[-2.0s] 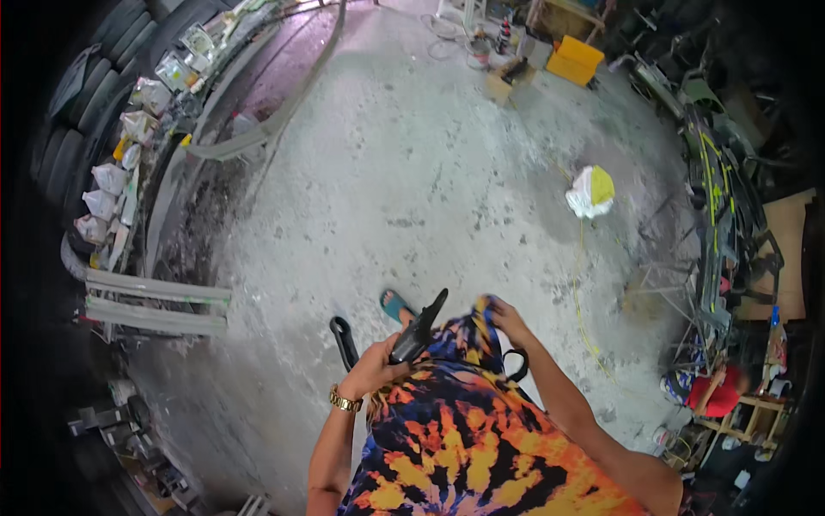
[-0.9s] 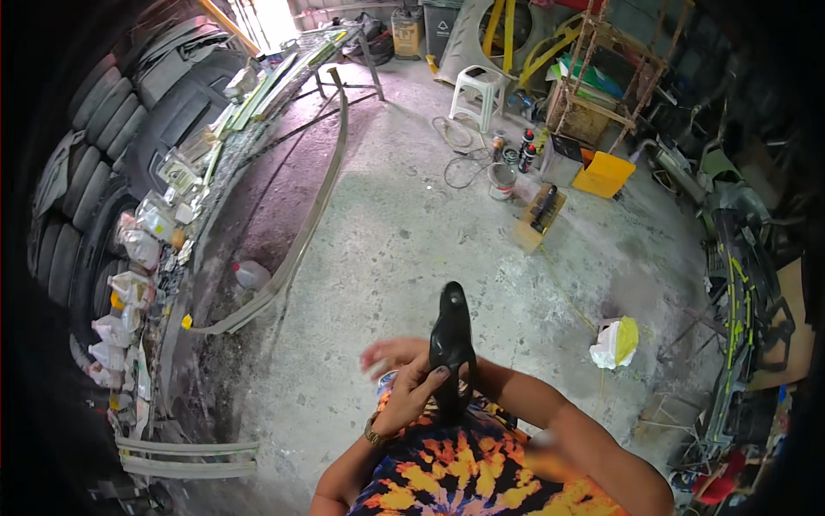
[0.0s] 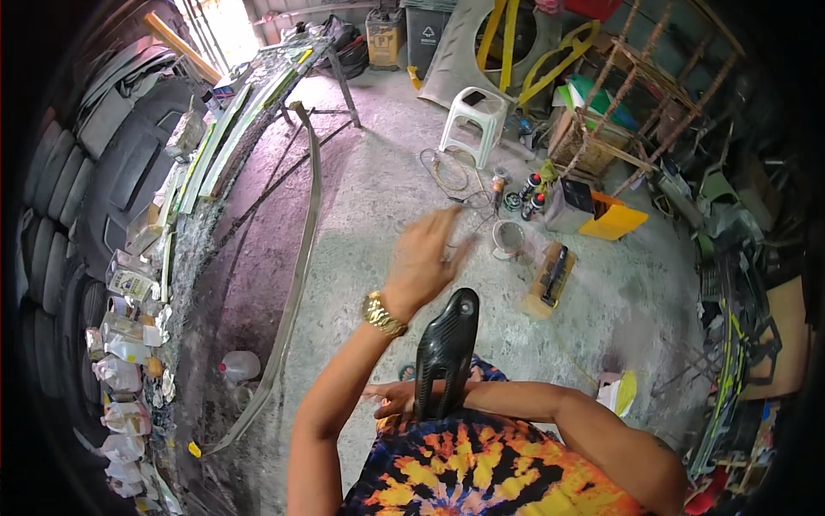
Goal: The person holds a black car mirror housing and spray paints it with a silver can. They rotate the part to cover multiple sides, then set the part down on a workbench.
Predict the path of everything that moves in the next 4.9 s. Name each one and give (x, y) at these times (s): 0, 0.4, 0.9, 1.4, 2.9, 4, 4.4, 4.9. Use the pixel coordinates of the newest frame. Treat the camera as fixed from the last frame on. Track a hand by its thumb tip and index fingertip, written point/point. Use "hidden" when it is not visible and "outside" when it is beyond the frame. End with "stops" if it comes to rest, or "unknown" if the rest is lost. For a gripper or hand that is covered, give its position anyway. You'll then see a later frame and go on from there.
black carbon-pattern mirror housing: (445, 355) (433, 244) (405, 163) (379, 64) (337, 17) (337, 14) (342, 14) (344, 16)
left hand: (471, 241)/(457, 210) (348, 352)/(362, 370) (382, 121)/(374, 105) (391, 39)/(405, 51) (338, 15)/(338, 19) (342, 10)/(340, 15) stops
right hand: (382, 420)/(365, 406) (368, 293)/(357, 287) (362, 201)/(356, 212) (325, 116)/(322, 134) (356, 31)/(352, 39) (374, 48)/(379, 50) (366, 41)/(368, 44) (353, 31)/(353, 35)

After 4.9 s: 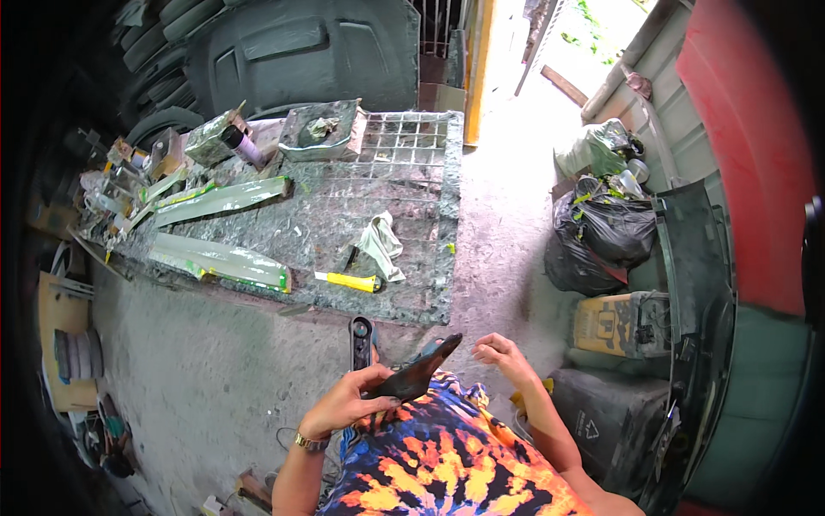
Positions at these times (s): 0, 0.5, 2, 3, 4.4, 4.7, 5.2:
black carbon-pattern mirror housing: (404, 381) (370, 363) (256, 278) hidden (340, 273) (321, 255) (353, 241)
silver spray paint can: (246, 148) (246, 148) (246, 148) (242, 142) (470, 252) (477, 269) (501, 322)
black spray can cap: (231, 135) (231, 135) (231, 135) (235, 129) (422, 235) (411, 228) (403, 217)
left hand: (396, 401)/(401, 384) (386, 397)/(396, 374) (224, 236)/(248, 233) (158, 294)/(178, 290) (319, 278)/(299, 265) (303, 266)/(285, 253) (329, 262)/(322, 236)
right hand: (480, 349)/(476, 347) (455, 330)/(428, 350) (336, 363)/(339, 344) (223, 150)/(242, 124) (416, 259)/(434, 229) (426, 260)/(450, 237) (515, 295)/(508, 280)

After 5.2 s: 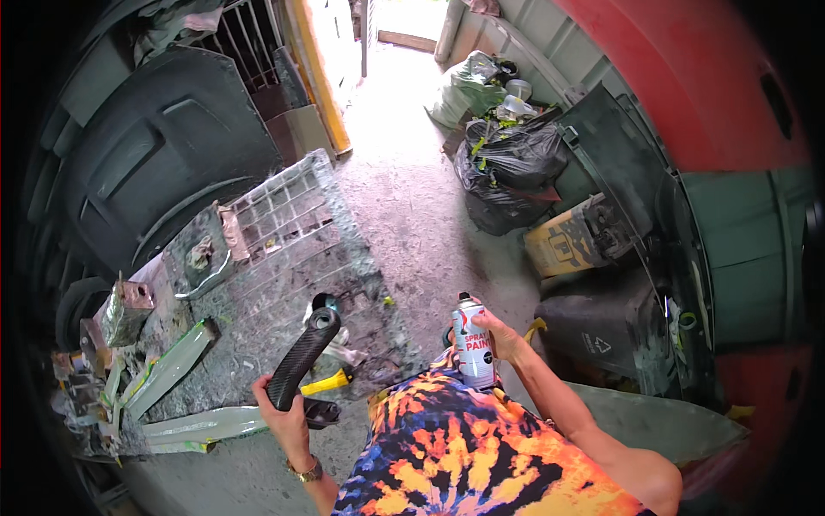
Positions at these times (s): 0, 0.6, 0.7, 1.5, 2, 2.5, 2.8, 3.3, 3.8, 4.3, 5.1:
black carbon-pattern mirror housing: (300, 362) (441, 279) (448, 266) (424, 41) (491, 6) outside outside (418, 18) (379, 59) (352, 43) (359, 32)
silver spray paint can: (473, 343) (551, 260) (554, 254) (521, 146) (503, 120) (486, 98) (484, 94) (490, 61) (501, 14) outside outside
left hand: (295, 395)/(273, 377) (451, 309)/(418, 295) (459, 297)/(425, 281) (467, 55)/(470, 73) (470, 12)/(471, 23) outside outside (445, 42)/(405, 13) (374, 75)/(366, 53) (341, 61)/(344, 35) (346, 45)/(353, 25)
right hand: (473, 316)/(456, 296) (528, 247)/(509, 235) (534, 241)/(514, 234) (519, 143)/(500, 146) (501, 134)/(487, 139) (488, 101)/(466, 112) (485, 97)/(464, 107) (482, 71)/(471, 76) (496, 37)/(496, 34) (413, 24)/(411, 8) (405, 10)/outside

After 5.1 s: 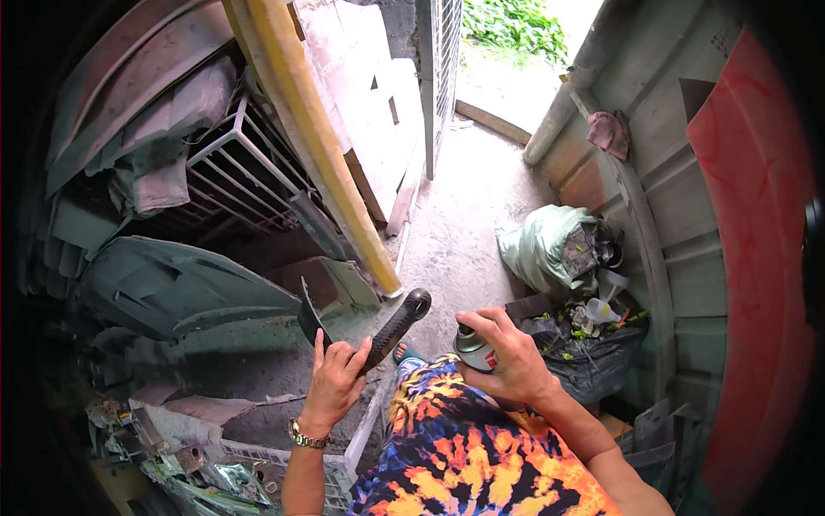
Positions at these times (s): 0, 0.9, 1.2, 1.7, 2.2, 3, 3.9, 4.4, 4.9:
black carbon-pattern mirror housing: (383, 341) (379, 338) (375, 335) (383, 341) (384, 344) (379, 341) (372, 334) (380, 342) (351, 335)
silver spray paint can: (482, 357) (484, 360) (484, 354) (470, 353) (478, 350) (471, 352) (506, 370) (452, 346) (532, 333)
left hand: (361, 379)/(370, 339) (359, 376)/(363, 335) (365, 381)/(357, 335) (372, 387)/(364, 341) (370, 384)/(373, 340) (370, 386)/(358, 346) (375, 380)/(355, 340) (374, 387)/(359, 345) (370, 375)/(344, 341)
right hand: (460, 368)/(460, 316) (465, 371)/(463, 323) (462, 364)/(465, 314) (448, 363)/(452, 313) (459, 361)/(458, 315) (456, 364)/(451, 316) (482, 351)/(485, 314) (435, 360)/(434, 314) (516, 310)/(540, 255)

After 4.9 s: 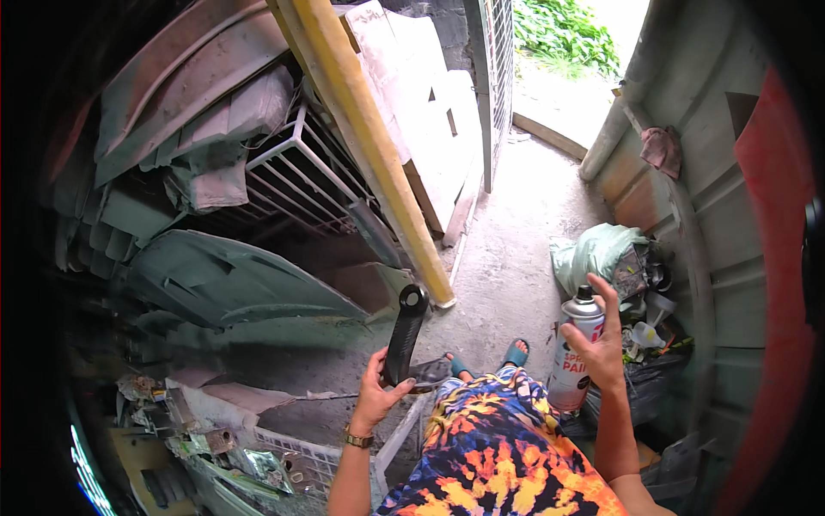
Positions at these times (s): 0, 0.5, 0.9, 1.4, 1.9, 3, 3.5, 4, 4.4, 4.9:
black carbon-pattern mirror housing: (401, 342) (385, 369) (431, 351) (436, 356) (437, 360) (437, 360) (437, 361) (398, 368) (395, 373) (399, 375)
silver spray paint can: (575, 355) (604, 340) (549, 376) (541, 371) (536, 373) (536, 366) (528, 361) (565, 369) (513, 383) (513, 386)
left hand: (414, 382)/(393, 347) (393, 375)/(372, 357) (377, 378)/(400, 373) (382, 383)/(404, 379) (380, 388)/(408, 383) (382, 384)/(405, 382) (381, 383)/(405, 382) (382, 393)/(404, 388) stops
right hand: (562, 331)/(589, 278) (600, 329)/(650, 268) (527, 361)/(545, 320) (517, 375)/(532, 329) (511, 377)/(522, 331) (513, 372)/(525, 330) (507, 370)/(520, 328) (549, 358)/(561, 315) (483, 400)/(494, 340) (486, 401)/(491, 346)

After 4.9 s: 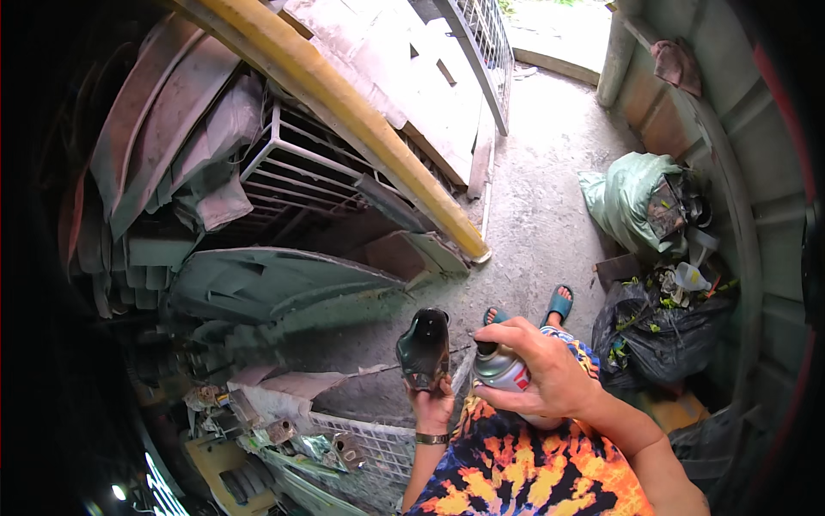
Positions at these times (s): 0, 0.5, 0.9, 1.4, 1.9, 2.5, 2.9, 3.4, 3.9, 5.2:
black carbon-pattern mirror housing: (424, 350) (425, 348) (426, 348) (432, 343) (438, 353) (440, 318) (450, 330) (453, 339) (458, 340) (450, 345)
silver spray paint can: (507, 375) (495, 370) (498, 360) (524, 345) (549, 344) (573, 339) (523, 360) (546, 323) (490, 375) (554, 344)
left hand: (407, 375)/(432, 359) (402, 371)/(426, 355) (400, 370)/(420, 353) (387, 379)/(408, 372) (385, 386)/(407, 375) (435, 377)/(403, 355) (449, 383)/(418, 370) (449, 390)/(418, 382) (452, 390)/(425, 379) (440, 400)/(408, 379)
right hand: (479, 392)/(477, 333) (475, 386)/(469, 329) (474, 382)/(469, 324) (506, 361)/(506, 313) (521, 341)/(532, 291) (557, 319)/(573, 265) (501, 378)/(498, 331) (520, 310)/(535, 264) (482, 393)/(463, 346) (524, 336)/(538, 287)

